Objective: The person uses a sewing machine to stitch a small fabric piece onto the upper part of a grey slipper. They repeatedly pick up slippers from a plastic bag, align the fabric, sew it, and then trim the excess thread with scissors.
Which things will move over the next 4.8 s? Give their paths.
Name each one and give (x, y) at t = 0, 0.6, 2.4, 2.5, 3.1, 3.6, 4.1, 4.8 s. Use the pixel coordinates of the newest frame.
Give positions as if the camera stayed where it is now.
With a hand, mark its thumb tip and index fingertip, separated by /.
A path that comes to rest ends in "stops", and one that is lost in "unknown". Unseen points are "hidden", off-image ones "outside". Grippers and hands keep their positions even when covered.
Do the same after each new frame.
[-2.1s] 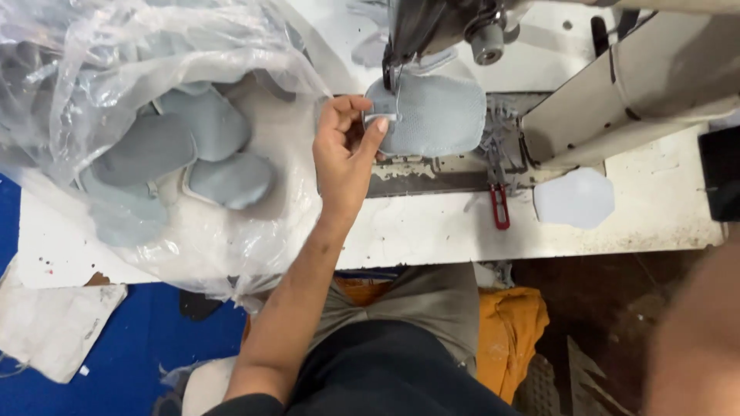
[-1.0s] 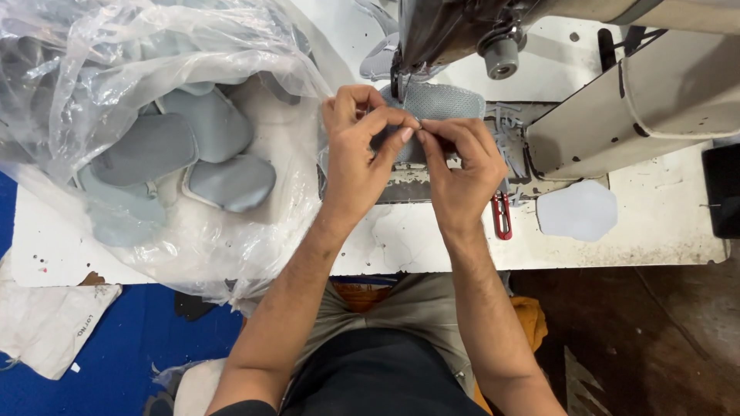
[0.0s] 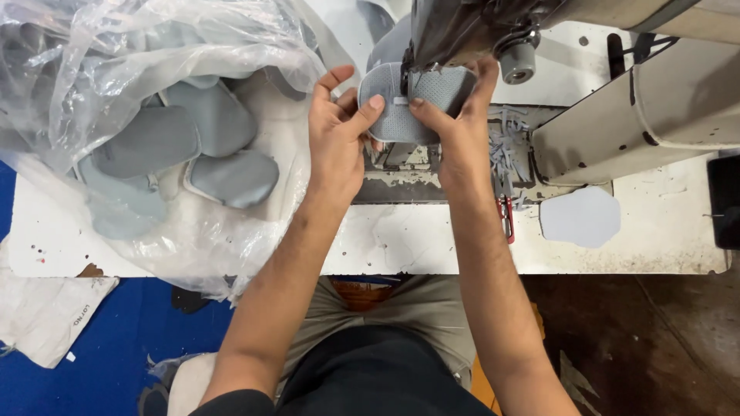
grey mesh slipper piece: (416, 104) (412, 102) (433, 77) stops
grey mesh slipper piece: (234, 178) (234, 178) (240, 175) (232, 188) (430, 166) (419, 123) (430, 130) (421, 122)
left hand: (379, 105)/(356, 77) (369, 94)/(348, 76) (295, 184)/(259, 150) (268, 201)/(243, 175) (392, 137)/(391, 126) (337, 176)/(344, 165) (398, 217)/(391, 197) (381, 131)/(378, 125)
right hand: (418, 109)/(477, 54) (624, 111)/(658, 95) outside/(714, 125) (690, 147)/(654, 136) (453, 143)/(454, 127) (471, 123)/(472, 119) (454, 190)/(455, 188) (421, 147)/(420, 140)

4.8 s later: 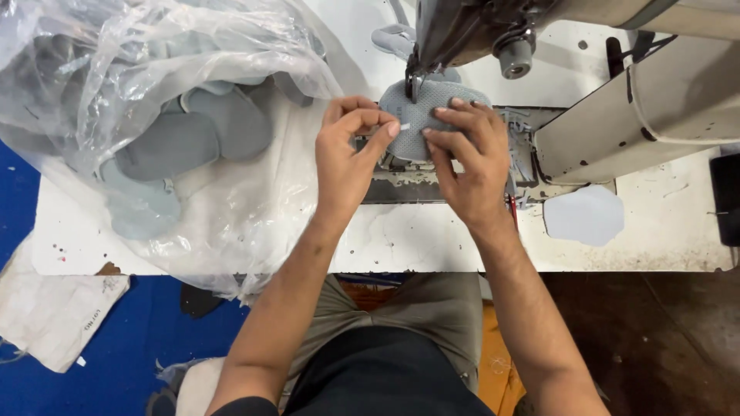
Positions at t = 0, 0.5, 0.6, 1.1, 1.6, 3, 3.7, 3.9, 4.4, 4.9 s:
grey mesh slipper piece: (430, 119) (429, 115) (429, 116) (432, 107) (439, 104) (444, 113) (441, 106) stops
small grey fabric strip: (402, 127) (405, 119) (406, 118) (408, 103) (405, 98) (409, 112) (430, 114) (432, 113) (416, 114) (420, 112)
left hand: (392, 126)/(390, 121) (398, 118)/(395, 114) (398, 119)/(394, 114) (398, 96)/(372, 97) (398, 88)/(371, 94) (404, 116)/(390, 97) (418, 123)/(418, 107) (419, 120)/(416, 109) (411, 124)/(401, 107) (406, 121)/(375, 91)
right hand: (430, 142)/(430, 134) (430, 139)/(420, 124) (432, 138)/(416, 122) (447, 127)/(426, 101) (681, 149)/outside unknown

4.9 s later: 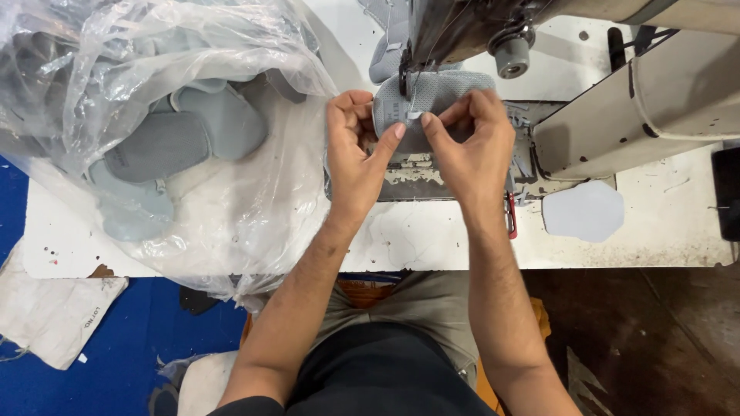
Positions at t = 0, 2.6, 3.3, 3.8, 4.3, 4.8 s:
grey mesh slipper piece: (432, 106) (428, 108) (372, 1) (298, 54) (298, 55) (310, 101)
small grey fabric strip: (414, 116) (400, 103) outside (284, 79) (275, 73) (282, 114)
metal bobbin cover: hidden hidden (430, 94) (426, 99) (444, 164) (420, 201)
left hand: (399, 126)/(367, 94) (390, 106)/(402, 116) (357, 4)/(361, 8) (283, 108)/(308, 82) (277, 108)/(304, 76) (273, 144)/(297, 126)
right hand: (428, 118)/(453, 116) outside outside/(724, 130) (457, 92)/(446, 93) (449, 164)/(436, 155) (476, 170)/(468, 160)

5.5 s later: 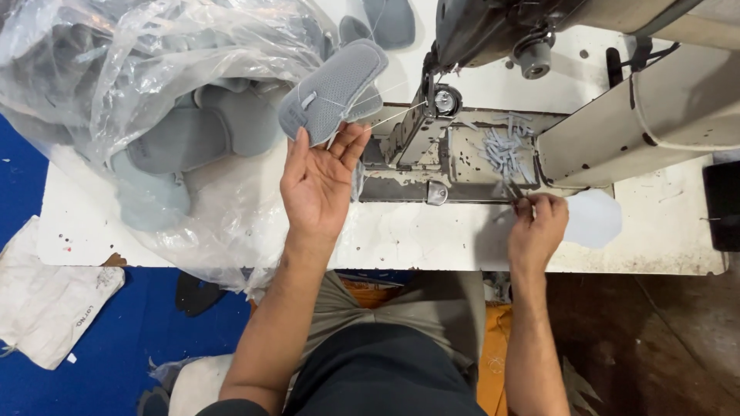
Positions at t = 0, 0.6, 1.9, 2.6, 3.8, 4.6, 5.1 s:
grey mesh slipper piece: (332, 92) (338, 107) (350, 136) stops
small grey fabric strip: (309, 101) (321, 111) (341, 138) stops
red thread snips: (518, 199) (447, 157) (438, 218) (386, 216) hidden (404, 210) (404, 210)
bobbin with white thread: (445, 101) (445, 101) (445, 101) (447, 83) (447, 139) (416, 173) hidden
left hand: (298, 133)/(322, 111) (314, 137)/(314, 114) (424, 218)/(436, 204) (375, 227)/(380, 204) (430, 148)/(451, 132) (402, 170)/(436, 171) (384, 186)/(387, 182)
right hand: (516, 202)/(520, 200) (439, 153)/(434, 151) (434, 174)/(428, 175) (458, 79)/(457, 73) (522, 159)/(510, 162) (430, 215)/(433, 217) (439, 202)/(438, 209)

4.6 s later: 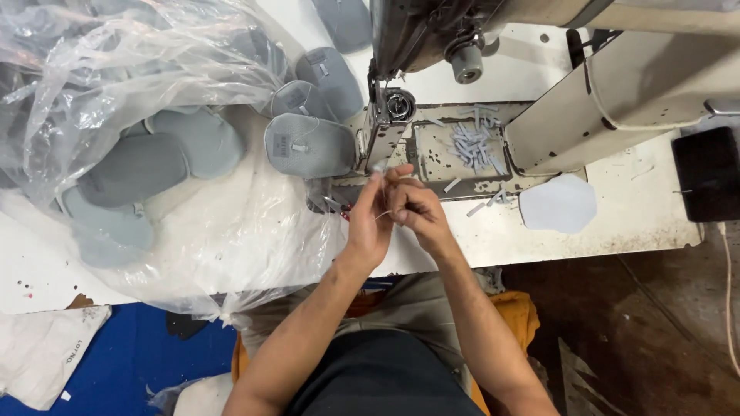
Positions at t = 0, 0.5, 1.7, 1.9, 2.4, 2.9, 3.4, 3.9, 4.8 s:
bobbin with white thread: (385, 176) hidden hidden hidden hidden (398, 176) (404, 188) (432, 165) (399, 102)
left hand: (371, 173)/(406, 171) (356, 191)/(359, 187) (417, 323)/(421, 321) (410, 256)/(416, 253) (399, 231)/(407, 218) (400, 187)/(399, 161) (419, 214)/(401, 156) (262, 180)/(255, 190) (253, 232)/(279, 243)
right hand: (401, 216)/(406, 218) (412, 201)/(412, 209) (477, 102)/(474, 99) (533, 27)/(546, 39) (605, 240)/(583, 242) (432, 216)/(433, 198) (403, 201)/(407, 175) (429, 176)/(433, 155) (428, 101)/(427, 95)

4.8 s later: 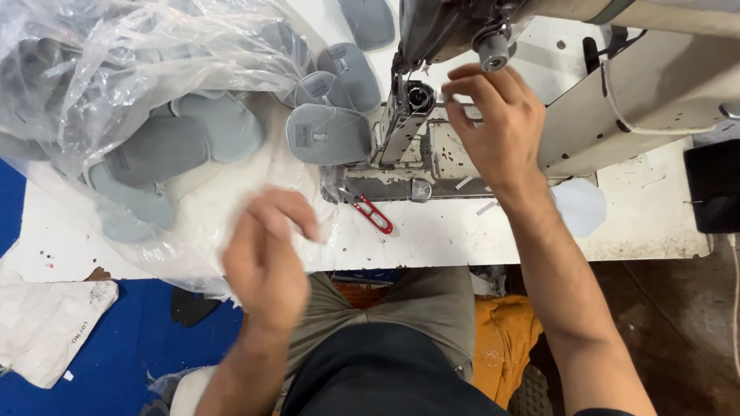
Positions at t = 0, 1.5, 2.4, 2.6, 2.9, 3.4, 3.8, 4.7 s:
red thread snips: (368, 211) (368, 211) (407, 180) (412, 182) (393, 200) (365, 210) stops
metal bobbin cover: (422, 188) (422, 188) (422, 188) (422, 188) (422, 188) (422, 188) (420, 184) (428, 99)
left hand: (279, 212)/(302, 225) (289, 153)/(293, 145) (326, 319)/(329, 323) (324, 315)/(325, 319) (322, 335)/(328, 336) (421, 202)/(423, 198) (426, 191)/(416, 166) (361, 232)/(346, 211)
right hand: (450, 97)/(450, 90) (399, 207)/(387, 196) (414, 168)/(401, 188) (412, 165)/(399, 184) (384, 201)/(384, 201) (510, 279)/(508, 287) (525, 261)/(521, 250) (432, 88)/(425, 83)

